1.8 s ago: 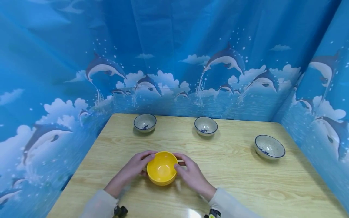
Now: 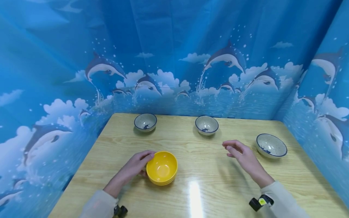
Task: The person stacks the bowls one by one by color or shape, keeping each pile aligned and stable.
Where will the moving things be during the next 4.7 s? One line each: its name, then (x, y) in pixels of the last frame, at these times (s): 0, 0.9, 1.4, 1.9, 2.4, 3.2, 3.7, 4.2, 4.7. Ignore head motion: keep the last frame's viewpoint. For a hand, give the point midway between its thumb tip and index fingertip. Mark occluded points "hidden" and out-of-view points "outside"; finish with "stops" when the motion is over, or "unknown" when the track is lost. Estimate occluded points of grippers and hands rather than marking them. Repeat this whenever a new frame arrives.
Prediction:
blue-rimmed ceramic bowl: (272, 147) (272, 147) (272, 147) (272, 147) (271, 147) (270, 147) (263, 148) (255, 151) (246, 156)
right hand: (224, 144) (264, 133) (283, 132) (286, 138) (283, 141) (281, 143) (273, 144) (265, 146) (254, 150)

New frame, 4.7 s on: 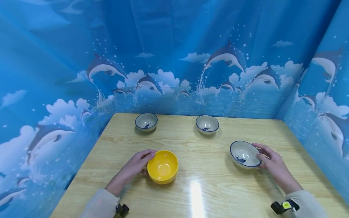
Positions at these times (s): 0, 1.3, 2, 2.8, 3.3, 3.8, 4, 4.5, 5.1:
blue-rimmed ceramic bowl: (246, 154) (229, 167) (227, 169) stops
left hand: (155, 153) (155, 153) (155, 153) (155, 151) (149, 144) (138, 133) (136, 128) (134, 121) (135, 120)
right hand: (255, 149) (236, 156) (234, 159) stops

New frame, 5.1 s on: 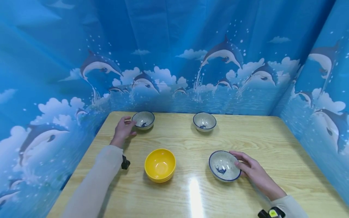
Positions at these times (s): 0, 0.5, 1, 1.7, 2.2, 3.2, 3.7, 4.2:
blue-rimmed ceramic bowl: (143, 121) (143, 120) (143, 120) (145, 120) (156, 120) (175, 128) (186, 134) (196, 139)
left hand: (132, 119) (133, 119) (133, 120) (135, 118) (145, 117) (165, 122) (177, 126) (187, 131)

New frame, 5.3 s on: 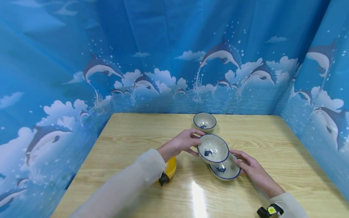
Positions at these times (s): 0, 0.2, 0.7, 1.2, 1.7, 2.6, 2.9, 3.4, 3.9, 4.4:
blue-rimmed ceramic bowl: (213, 149) (214, 151) (219, 154) (222, 158) (224, 160) stops
left hand: (203, 140) (205, 142) (209, 144) (213, 148) (216, 149) stops

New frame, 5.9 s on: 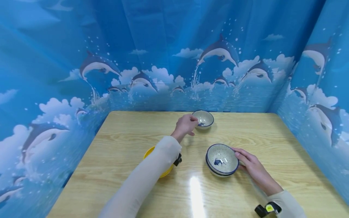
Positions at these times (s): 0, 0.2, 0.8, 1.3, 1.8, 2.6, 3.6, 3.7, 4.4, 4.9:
blue-rimmed ceramic bowl: (203, 119) (203, 119) (203, 119) (203, 120) (202, 119) (202, 120) (213, 120) (215, 121) (218, 129) (220, 136)
left hand: (197, 121) (196, 119) (194, 115) (193, 115) (193, 117) (192, 117) (202, 115) (204, 115) (208, 122) (210, 128)

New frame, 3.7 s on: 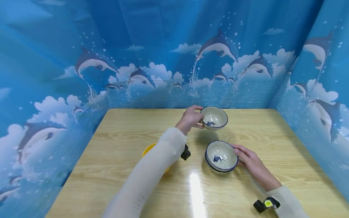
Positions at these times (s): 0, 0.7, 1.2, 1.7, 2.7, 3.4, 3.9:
blue-rimmed ceramic bowl: (214, 118) (217, 126) (219, 134) (220, 142) (222, 151) stops
left hand: (203, 112) (207, 119) (209, 126) (210, 133) (215, 139) (213, 141) (212, 142)

